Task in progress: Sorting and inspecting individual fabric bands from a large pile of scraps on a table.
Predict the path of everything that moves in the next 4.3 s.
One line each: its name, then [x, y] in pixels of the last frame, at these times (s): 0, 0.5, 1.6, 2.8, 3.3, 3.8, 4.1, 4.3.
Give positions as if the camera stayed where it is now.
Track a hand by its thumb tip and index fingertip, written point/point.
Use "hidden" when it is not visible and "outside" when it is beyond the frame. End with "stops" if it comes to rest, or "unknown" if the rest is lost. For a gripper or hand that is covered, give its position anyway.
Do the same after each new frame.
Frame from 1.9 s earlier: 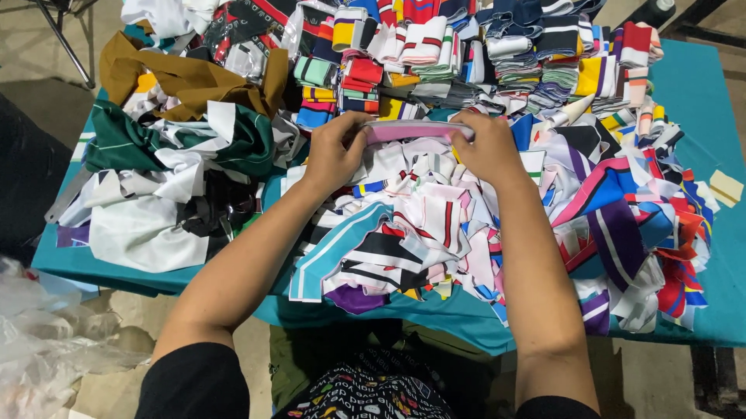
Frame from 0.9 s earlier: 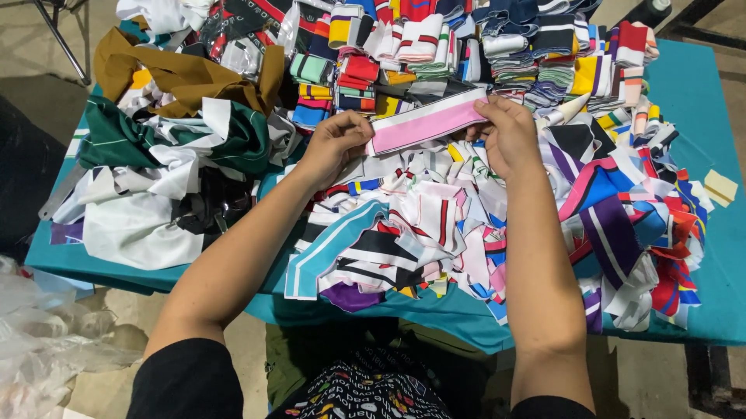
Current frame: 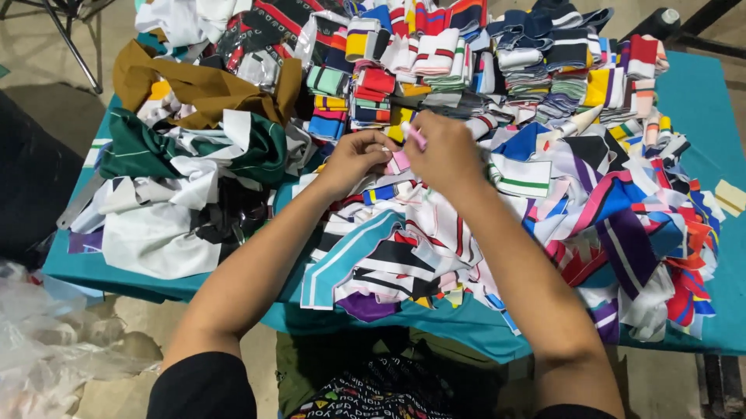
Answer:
left hand: [389, 155]/[396, 147] [393, 144]/[393, 149] [406, 171]/[413, 168] [382, 149]/[398, 147] [385, 143]/[394, 124] [399, 161]/[407, 147] [399, 168]/[404, 161] [399, 164]/[407, 153]
right hand: [413, 141]/[414, 136] [391, 172]/[390, 155] [421, 161]/[401, 144] [397, 163]/[400, 160] [417, 157]/[418, 142] [427, 157]/[415, 153] stops

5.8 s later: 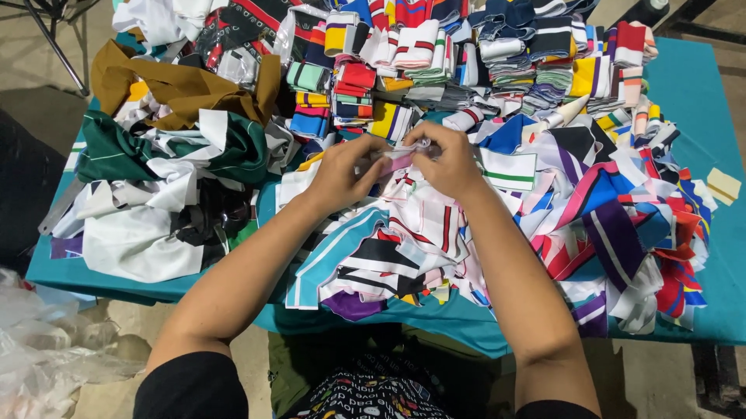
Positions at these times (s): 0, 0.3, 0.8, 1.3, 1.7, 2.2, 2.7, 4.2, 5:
pink and white fabric band: [397, 158] [399, 155] [405, 157] [405, 156] [383, 153] [391, 153] [393, 156] [390, 156] [390, 151]
left hand: [383, 160]/[391, 149] [386, 158]/[396, 145] [393, 168]/[396, 139] [393, 168]/[404, 160] [376, 134]/[388, 150] [381, 151]/[391, 155] [385, 158]/[391, 158] [385, 152]/[380, 137] [390, 156]/[394, 143]
right hand: [416, 154]/[405, 147] [420, 153]/[403, 148] [415, 140]/[420, 122] [411, 137]/[409, 125] [389, 147]/[382, 138] [403, 143]/[401, 122] [399, 150]/[392, 141] [397, 156]/[390, 129] [393, 152]/[395, 139]

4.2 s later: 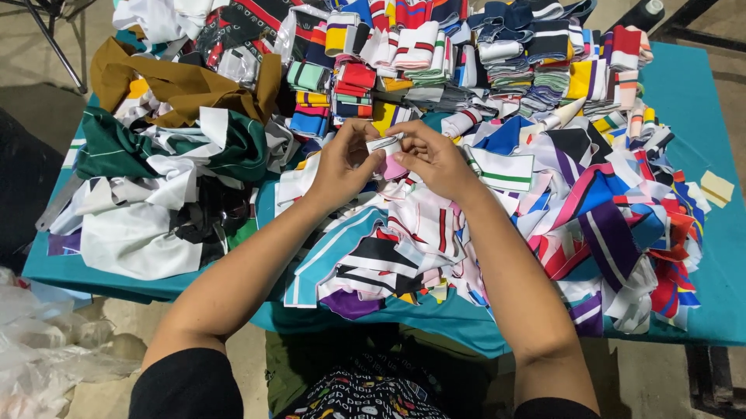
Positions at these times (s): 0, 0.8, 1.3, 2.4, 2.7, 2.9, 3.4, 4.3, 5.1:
pink and white fabric band: [389, 156] [389, 151] [395, 159] [389, 161] [388, 160] [386, 163] [388, 160] [417, 121] [388, 113]
left hand: [384, 152]/[379, 137] [389, 156]/[393, 143] [391, 153]/[394, 144] [383, 149]/[389, 145] [382, 145]/[387, 139] [383, 145]/[390, 139] [384, 140]/[392, 131] [400, 173]/[393, 164] [397, 171]/[391, 157]
right hand: [396, 156]/[389, 129] [392, 153]/[394, 139] [404, 157]/[406, 156] [391, 152]/[388, 144] [393, 149]/[390, 145] [394, 145]/[387, 148] [391, 141]/[386, 139] [430, 115]/[428, 110] [404, 111]/[405, 110]

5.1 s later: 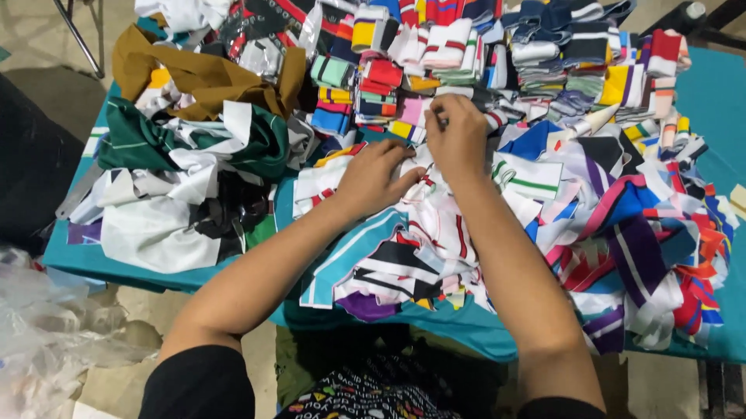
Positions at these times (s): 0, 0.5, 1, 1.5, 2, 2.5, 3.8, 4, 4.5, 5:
white band with green stripes: hidden hidden hidden hidden [448, 164] [420, 173] [441, 187] [439, 187] [457, 175] [440, 191]
left hand: [422, 172]/[415, 158] [421, 175]/[413, 158] [422, 179]/[414, 159] [422, 175]/[418, 167] [438, 199]/[438, 188] [392, 181]/[394, 192] [410, 190]/[421, 173] [391, 189]/[398, 173] [453, 197]/[461, 159] [454, 170]/[452, 166]
right hand: [430, 111]/[433, 109] [414, 128]/[406, 113] [412, 135]/[409, 108] [450, 143]/[456, 103] [499, 167]/[476, 145] [474, 153]/[467, 148] [480, 165]/[473, 166] [465, 166]/[453, 164] [469, 164]/[458, 157] [463, 174]/[459, 162]

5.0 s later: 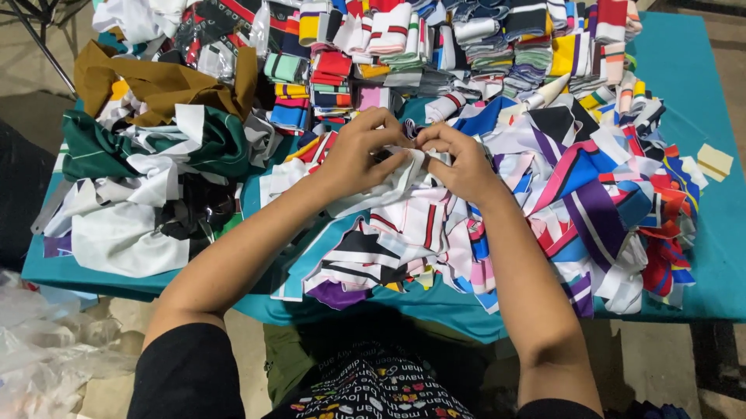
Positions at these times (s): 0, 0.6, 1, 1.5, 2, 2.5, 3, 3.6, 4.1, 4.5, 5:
white band with green stripes: [399, 175] [351, 135] [362, 183] [331, 206] [452, 157] [444, 208] [405, 202] [422, 224] [435, 222] [454, 216] [449, 206]
left hand: [409, 152]/[405, 148] [337, 91]/[337, 91] [353, 174]/[374, 170] [293, 161]/[307, 147] [373, 269]/[364, 235] [324, 240]/[349, 197] [341, 243]/[354, 175] [425, 269]/[413, 234] [450, 290]/[426, 299] [446, 236]/[472, 232] [427, 212]/[434, 208]
right hand: [421, 156]/[416, 145] [413, 168]/[405, 149] [406, 155]/[394, 128] [348, 242]/[348, 246] [516, 169]/[537, 129] [596, 214]/[592, 190] [418, 226]/[427, 191] [440, 229]/[446, 189] [453, 234]/[455, 207] [484, 265]/[473, 252] [439, 245]/[477, 199]

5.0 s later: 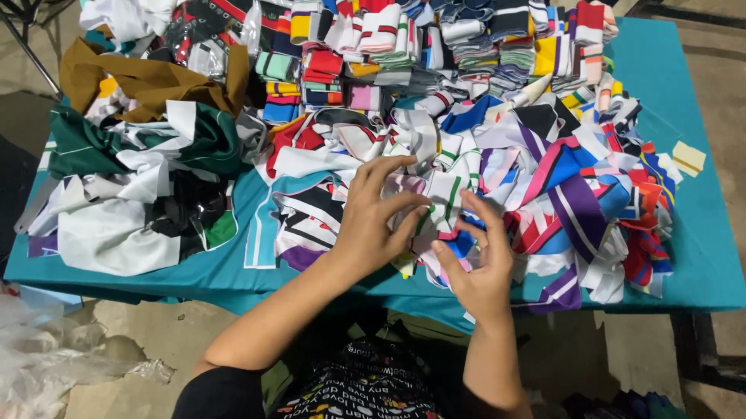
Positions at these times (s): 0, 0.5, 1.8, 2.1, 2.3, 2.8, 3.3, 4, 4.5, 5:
white band with green stripes: [443, 200] [376, 234] [342, 179] [346, 176] [369, 177] [374, 165] [401, 162] [387, 142] [411, 137] [412, 135]
left hand: [421, 206]/[428, 202] [378, 183]/[387, 170] [238, 115]/[251, 134] [255, 143]/[233, 134] [389, 180]/[383, 122] [332, 153]/[338, 143] [390, 181]/[394, 161] [387, 154]/[391, 148] [413, 134]/[414, 121] [418, 127]/[413, 109]
right hand: [434, 238]/[469, 193] [384, 270]/[374, 258] [410, 224]/[399, 207] [391, 161]/[382, 158] [382, 165]/[371, 163] [423, 167]/[415, 155] [433, 141]/[437, 160] [437, 108]/[424, 99] [426, 121]/[430, 123] [417, 124]/[412, 127]

